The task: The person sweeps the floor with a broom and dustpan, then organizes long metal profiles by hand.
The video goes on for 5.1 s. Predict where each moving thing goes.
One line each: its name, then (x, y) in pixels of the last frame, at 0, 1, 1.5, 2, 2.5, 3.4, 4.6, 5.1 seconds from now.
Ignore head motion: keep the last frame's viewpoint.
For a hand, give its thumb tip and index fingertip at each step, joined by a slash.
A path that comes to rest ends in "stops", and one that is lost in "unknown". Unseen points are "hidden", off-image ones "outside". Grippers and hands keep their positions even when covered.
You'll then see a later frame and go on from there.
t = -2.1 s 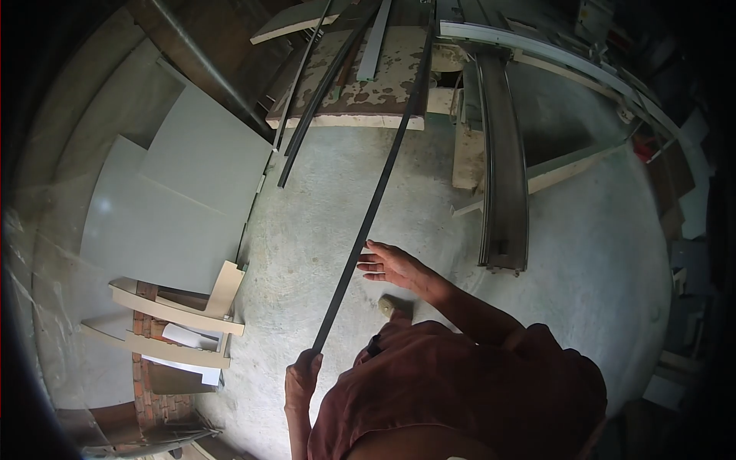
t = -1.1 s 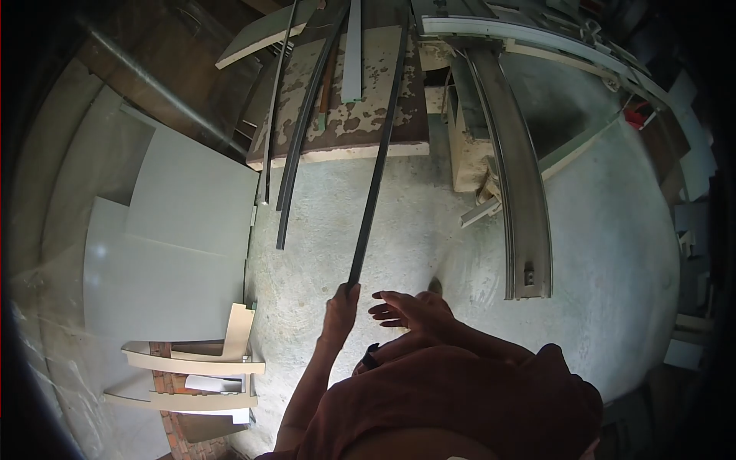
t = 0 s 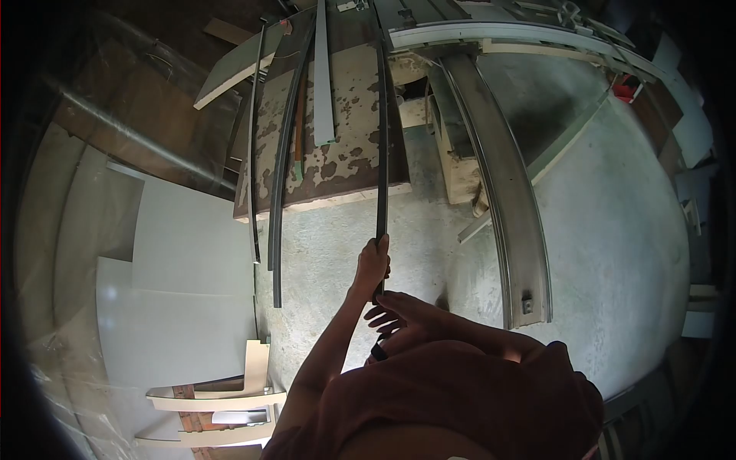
long dark metal profile: (384, 138) (377, 89) (366, 75) (373, 61) (379, 49) (377, 36) (380, 16) (382, 12)
left hand: (387, 237)/(387, 252) (389, 155)/(388, 171) (389, 140)/(389, 155) (406, 124)/(400, 139) (407, 114)/(403, 122) (399, 105)/(394, 104) (395, 33)/(393, 47) (390, 27)/(389, 38)
right hand: (382, 296)/(372, 305) (382, 202)/(371, 211) (380, 165)/(371, 177) (399, 144)/(391, 157) (408, 127)/(399, 135) (403, 89)/(397, 99) (385, 50)/(383, 59) (384, 45)/(379, 50)

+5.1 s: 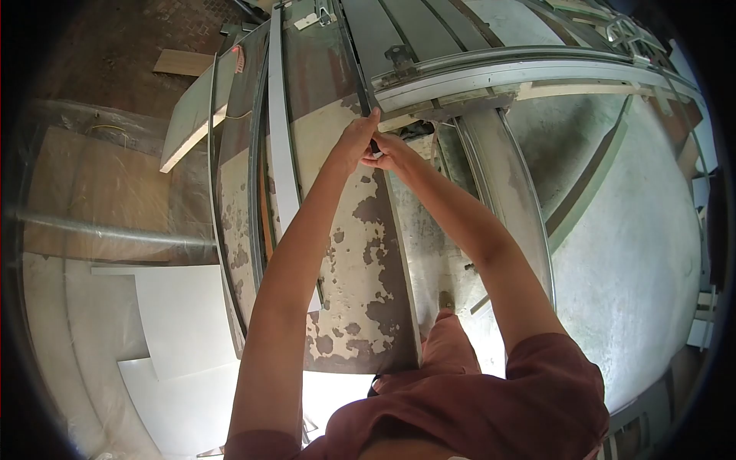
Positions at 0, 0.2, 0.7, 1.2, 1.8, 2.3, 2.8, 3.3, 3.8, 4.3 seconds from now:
long dark metal profile: (357, 67) (353, 60) (352, 52) (349, 48) (343, 35) (343, 52) (274, 177) (208, 358) (211, 376) (222, 387)
left hand: (376, 111)/(377, 133) (368, 99)/(370, 121) (361, 82)/(366, 102) (354, 66)/(361, 87) (345, 51)/(347, 68) (348, 94)/(356, 110) (308, 263)/(327, 270) (259, 407)/(282, 398) (267, 405)/(284, 400) (265, 405)/(266, 393)
right hand: (368, 126)/(361, 136) (360, 116)/(352, 123) (359, 103)/(350, 109) (354, 92)/(345, 97) (347, 72)/(339, 79) (344, 180)/(347, 187) (314, 383)/(316, 374) (294, 452)/(294, 434) (300, 459)/(300, 447) (294, 444)/(299, 437)

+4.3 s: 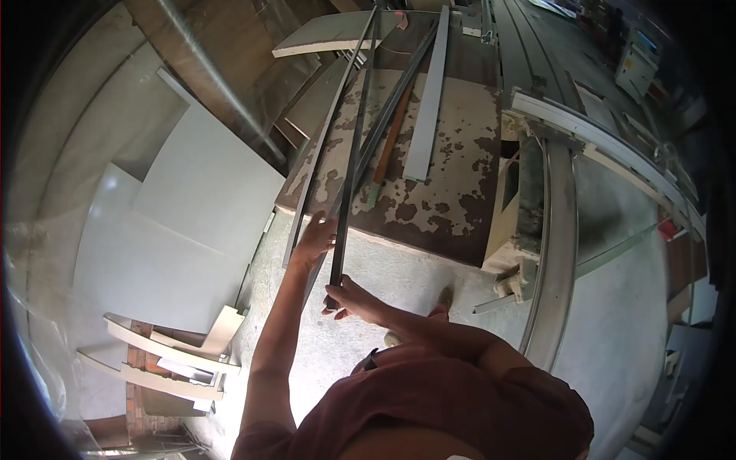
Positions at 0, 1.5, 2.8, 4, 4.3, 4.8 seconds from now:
long dark metal profile: (357, 140) (329, 137) stops
long dark metal profile: (370, 144) (343, 167) (407, 302) (377, 395) (361, 404) (343, 433)
left hand: (334, 218)/(331, 216) (304, 292)/(304, 293) (371, 404)/(354, 389) (385, 392)/(397, 391) (373, 403)/(381, 404) (347, 441)/(352, 441)
right hand: (328, 285)/(330, 287) (360, 275)/(353, 275) (399, 358)/(373, 352) outside outside outside

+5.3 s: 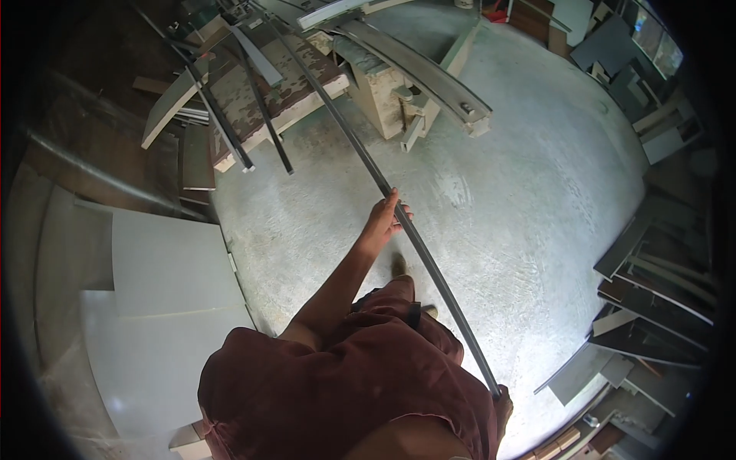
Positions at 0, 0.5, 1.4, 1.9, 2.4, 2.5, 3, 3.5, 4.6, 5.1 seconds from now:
long dark metal profile: (385, 190) (383, 161) (351, 108) (331, 92) (339, 75) (340, 69) (344, 46) (347, 40) (321, 16) (309, 15)
left hand: (393, 189)/(401, 201) (388, 156)/(394, 169) (347, 97)/(354, 110) (339, 105)/(352, 114) (365, 106)/(378, 116) (368, 98)/(381, 110) (384, 73)/(392, 86) (377, 59)/(382, 66) (347, 41)/(340, 50) (333, 36)/(328, 43)
right hand: (493, 392)/(498, 389) (486, 373)/(492, 371) (449, 288)/(455, 287) (431, 246)/(424, 246) (427, 162)/(426, 187) (429, 149)/(428, 173) (423, 95)/(420, 111) (416, 88)/(418, 89) (367, 54)/(370, 53) (343, 47)/(346, 46)

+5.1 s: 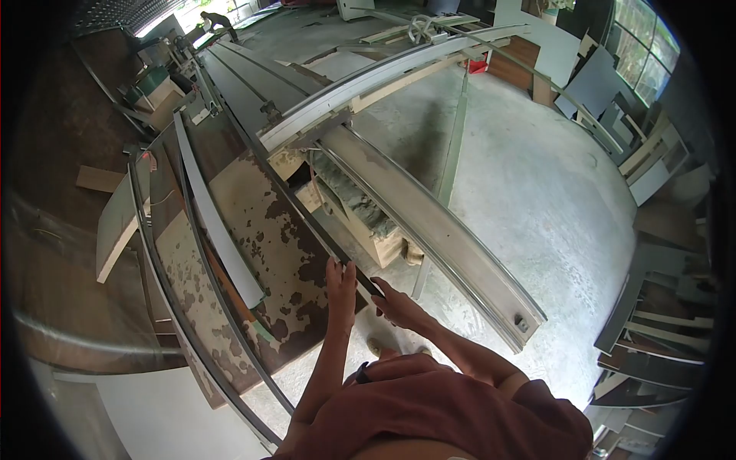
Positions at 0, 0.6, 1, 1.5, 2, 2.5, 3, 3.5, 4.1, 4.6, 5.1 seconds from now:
long dark metal profile: (287, 195) (270, 200) (267, 185) (266, 168) (260, 152) (253, 144) (249, 137) (242, 126) (242, 118) (240, 113) (239, 112)
left hand: (350, 265)/(334, 257) (320, 255)/(322, 252) (318, 244)/(322, 242) (317, 227)/(321, 227) (296, 231)/(294, 236) (296, 242)/(299, 244) (294, 235)/(299, 238) (267, 173)/(274, 179) (251, 160)/(261, 167) (243, 156)/(252, 167) (238, 156)/(250, 168)
right hand: (375, 298)/(375, 280) (341, 285)/(342, 265) (352, 296)/(338, 268) (352, 268)/(336, 254) (334, 250)/(325, 241) (317, 230)/(308, 221) (300, 211)/(293, 202) (279, 188)/(275, 181) (269, 169)/(264, 165) (263, 161)/(257, 158) (260, 157)/(254, 153)

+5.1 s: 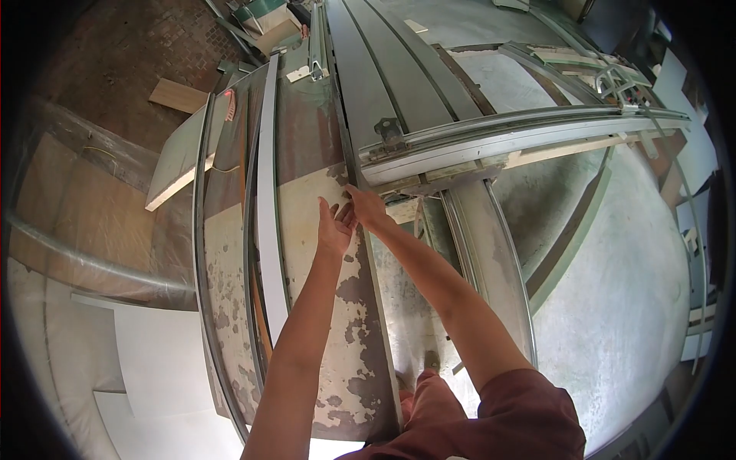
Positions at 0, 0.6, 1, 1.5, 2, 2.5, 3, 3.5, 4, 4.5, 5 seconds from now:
long dark metal profile: (340, 115) (335, 103) (326, 117) (252, 210) (225, 373) outside outside outside (196, 459) (207, 402) (203, 384)
left hand: (319, 198)/(337, 205) (308, 187)/(332, 191) (307, 181)/(343, 183) (251, 359)/(272, 350) outside unknown
right hand: (354, 200)/(348, 188) (336, 184)/(334, 169) (323, 243)/(323, 229) (348, 214)/(334, 217) (231, 314)/(233, 312) outside outside outside outside (233, 420)/(242, 405) (260, 453)/(261, 435)

